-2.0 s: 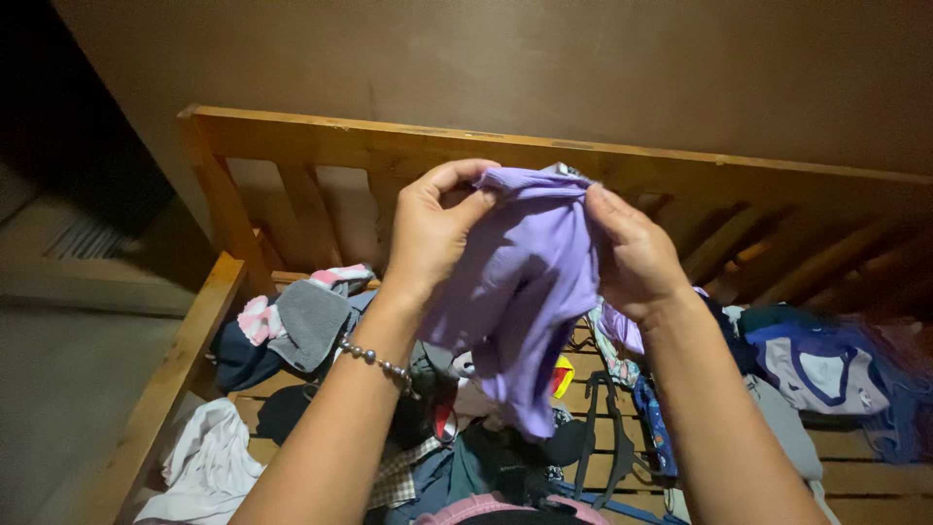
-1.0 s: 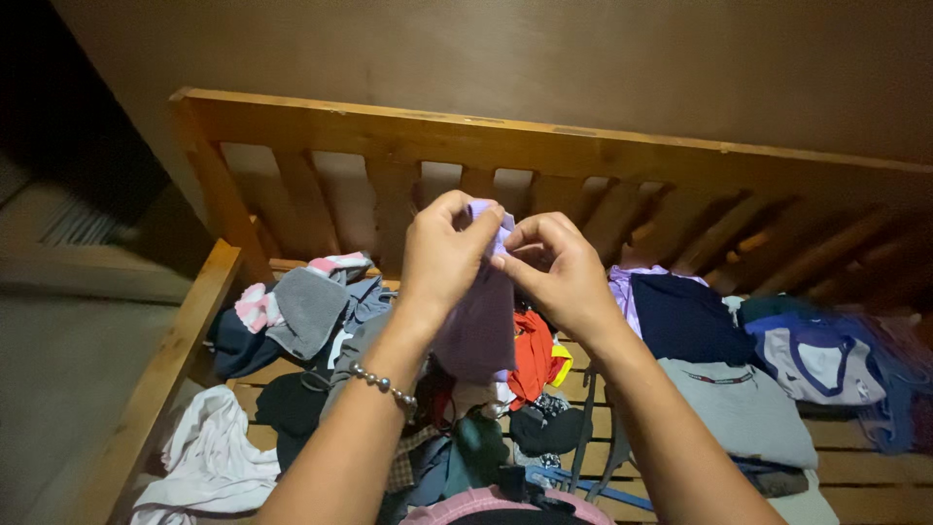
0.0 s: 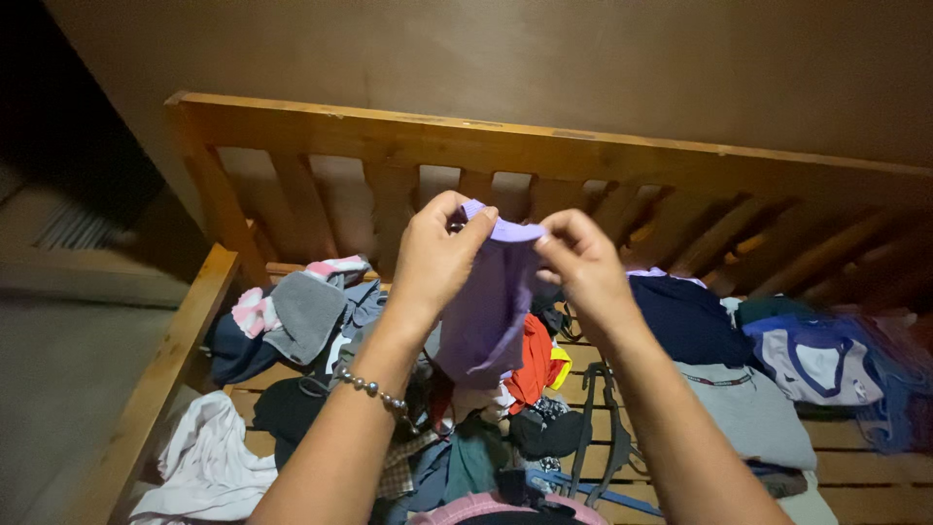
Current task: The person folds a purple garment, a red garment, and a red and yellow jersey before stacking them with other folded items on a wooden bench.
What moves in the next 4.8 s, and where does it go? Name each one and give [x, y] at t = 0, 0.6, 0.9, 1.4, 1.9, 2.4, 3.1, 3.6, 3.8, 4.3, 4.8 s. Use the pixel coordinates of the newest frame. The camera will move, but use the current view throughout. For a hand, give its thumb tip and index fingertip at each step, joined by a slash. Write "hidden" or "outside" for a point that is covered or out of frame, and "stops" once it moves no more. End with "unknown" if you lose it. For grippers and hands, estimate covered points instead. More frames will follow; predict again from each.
lavender ribbed top: [490, 298] [515, 333] [514, 297] [535, 282] [536, 294] [526, 280] [541, 239] [609, 266] [697, 307] [662, 335] [690, 334]
left hand: [490, 215]/[481, 226] [515, 248]/[533, 270] [521, 220]/[555, 234] [508, 174]/[562, 173] [507, 186]/[554, 191] [443, 194]/[484, 206] [385, 167]/[417, 152] [483, 206]/[507, 192] [535, 321]/[530, 323] [616, 331]/[621, 311] [625, 286]/[612, 269]
right hand: [540, 239]/[539, 237] [557, 235]/[562, 226] [512, 270]/[504, 266] [482, 308]/[466, 301] [488, 317]/[473, 312] [610, 261]/[589, 253] [784, 243]/[780, 235] [864, 254]/[791, 242] [904, 246]/[802, 220] [830, 248]/[723, 232] [813, 286]/[736, 272]

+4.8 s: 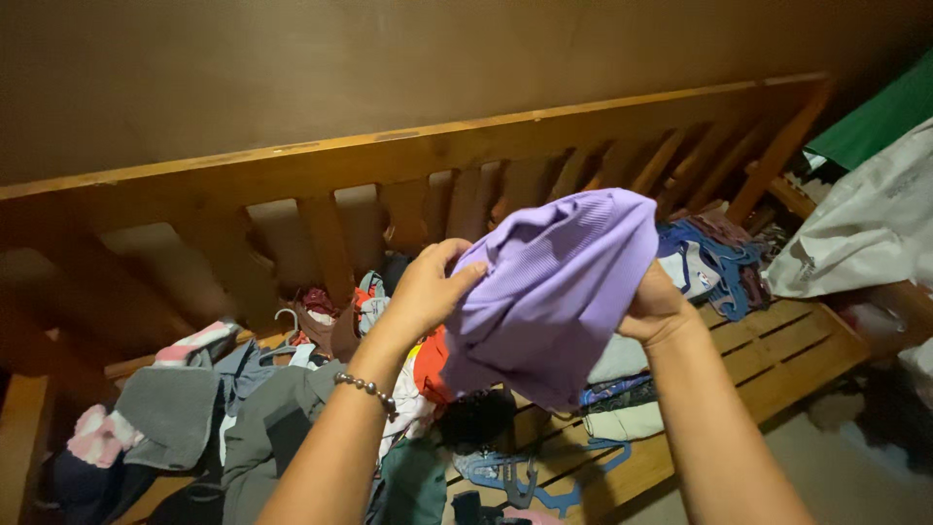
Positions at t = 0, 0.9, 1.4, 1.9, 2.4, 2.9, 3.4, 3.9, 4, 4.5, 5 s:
lavender ribbed top: [551, 292] [524, 290] [537, 275] [547, 314] [496, 255] [486, 250] [455, 310] [541, 287] [548, 283] [463, 297] [452, 321]
left hand: [484, 268]/[472, 254] [445, 236]/[442, 215] [421, 240]/[421, 215] [443, 237]/[492, 243] [374, 169]/[390, 155] [389, 166]/[397, 158] [507, 228]/[518, 222] [457, 327]/[439, 285] [451, 318]/[431, 273] [405, 259]/[391, 253] [489, 271]/[466, 241]
right hand: [628, 219]/[571, 225] [608, 198]/[559, 206] [632, 197]/[566, 199] [652, 206]/[567, 178] [668, 195]/[636, 179] [639, 190]/[645, 209] [498, 247]/[498, 208] [595, 185]/[591, 176] [598, 189]/[594, 182] [589, 235]/[597, 227] [512, 247]/[508, 245]

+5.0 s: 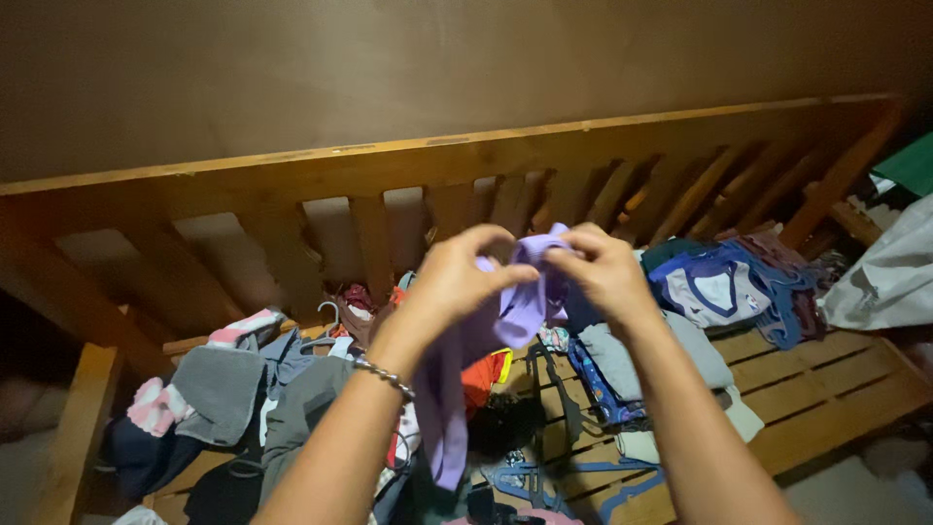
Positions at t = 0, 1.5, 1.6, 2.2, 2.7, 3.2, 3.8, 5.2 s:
lavender ribbed top: [488, 324] [457, 294] [447, 296] [456, 302] [517, 287] [555, 278] [536, 280] [536, 326]
left hand: [528, 277]/[508, 247] [376, 177]/[405, 174] [369, 176]/[398, 174] [348, 167]/[375, 162] [388, 205]/[383, 214] [394, 207]/[387, 186] [426, 221]/[432, 199] [465, 292]/[461, 259]
right hand: [551, 256]/[548, 254] [564, 306]/[535, 264] [538, 355]/[512, 326] [583, 372]/[547, 350] [663, 241]/[646, 236] [730, 206]/[733, 192] [672, 230]/[665, 214] [526, 258]/[521, 263]

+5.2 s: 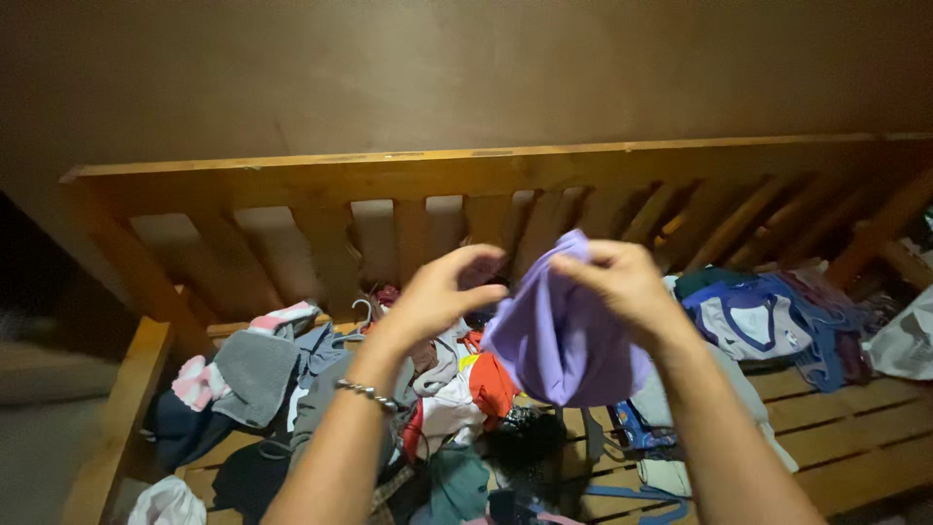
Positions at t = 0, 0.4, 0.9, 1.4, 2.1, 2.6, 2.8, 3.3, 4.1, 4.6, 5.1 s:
lavender ribbed top: [566, 332] [510, 349] [497, 344] [508, 224] [471, 275] [482, 275] [484, 266] [500, 266] [503, 312] [469, 308] [457, 274]
left hand: [497, 295]/[496, 263] [516, 295]/[497, 276] [473, 267]/[470, 265] [331, 171]/[335, 168] [317, 172]/[332, 170] [312, 205]/[329, 217] [314, 201]/[289, 184] [322, 228]/[328, 217] [514, 242]/[488, 195] [469, 233]/[452, 216] [410, 201]/[411, 199]
right hand: [560, 265]/[555, 271] [519, 277]/[512, 284] [534, 276]/[528, 262] [670, 215]/[683, 179] [622, 232]/[619, 223] [638, 231]/[640, 195] [647, 228]/[656, 190] [691, 207]/[692, 196] [514, 225]/[513, 209] [490, 297]/[476, 253] [565, 263]/[528, 248]

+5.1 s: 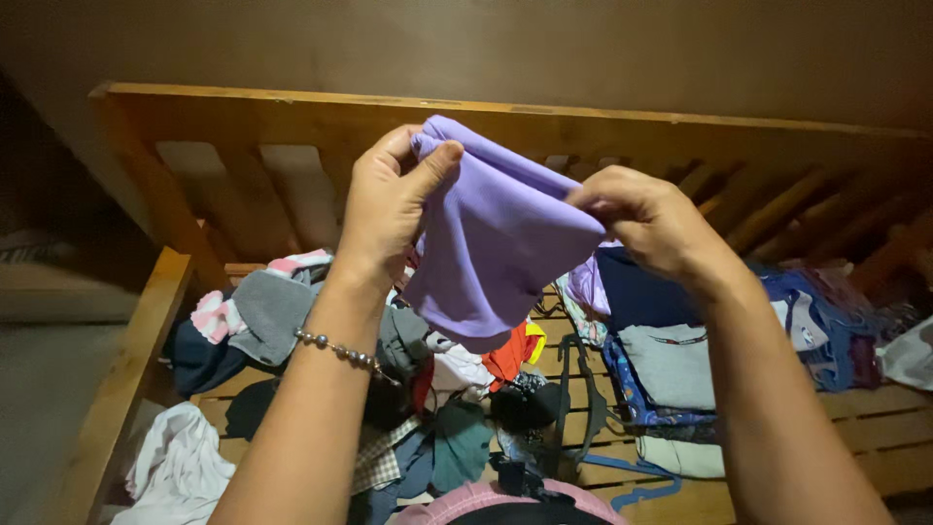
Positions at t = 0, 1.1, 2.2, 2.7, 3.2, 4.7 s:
lavender ribbed top: [493, 233] [477, 290] [556, 223] [510, 256] [511, 273] [469, 272]
left hand: [455, 148]/[456, 146] [473, 202]/[467, 196] [447, 238]/[487, 232] [502, 238]/[502, 205] [510, 246]/[521, 224] [497, 214]/[504, 153]
right hand: [605, 233]/[568, 213] [504, 281]/[495, 276] [636, 159]/[573, 160] [555, 281]/[567, 232] [545, 255]/[547, 236] [514, 271]/[501, 228]

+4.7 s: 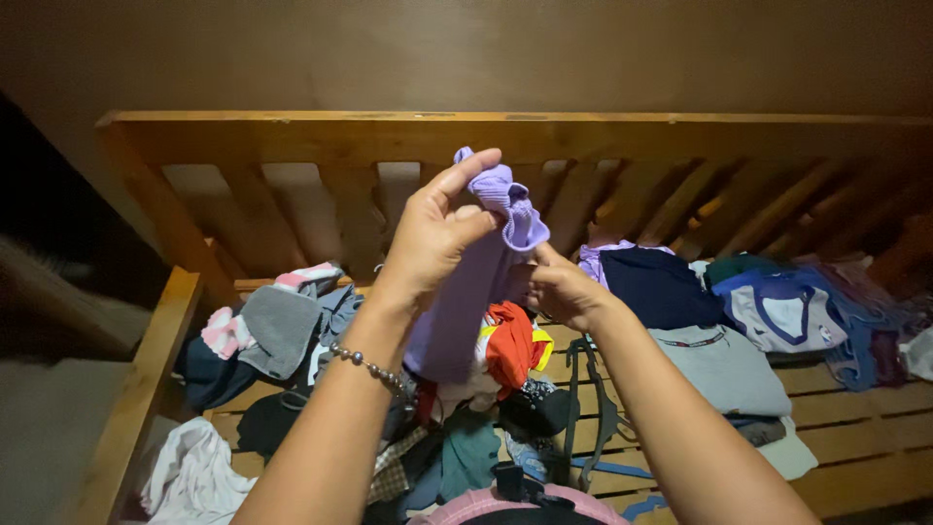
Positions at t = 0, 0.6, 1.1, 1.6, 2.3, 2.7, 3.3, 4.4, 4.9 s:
lavender ribbed top: [469, 277] [519, 259] [538, 257] [628, 283] [534, 315] [503, 261] [560, 239] [534, 235] [629, 261]
left hand: [492, 218]/[497, 158] [452, 201]/[447, 193] [449, 215]/[440, 202] [655, 275]/[678, 221] [474, 251]/[487, 255] [415, 183]/[443, 178] [441, 189]/[436, 166] [382, 177]/[386, 165] [582, 219]/[587, 187]
right hand: [516, 275]/[503, 232] [624, 230]/[619, 195] [657, 222]/[659, 214] [691, 286]/[722, 248] [575, 252]/[541, 245] [607, 233]/[550, 239] [732, 148]/[736, 133] [712, 206]/[697, 188] [674, 190]/[686, 177]

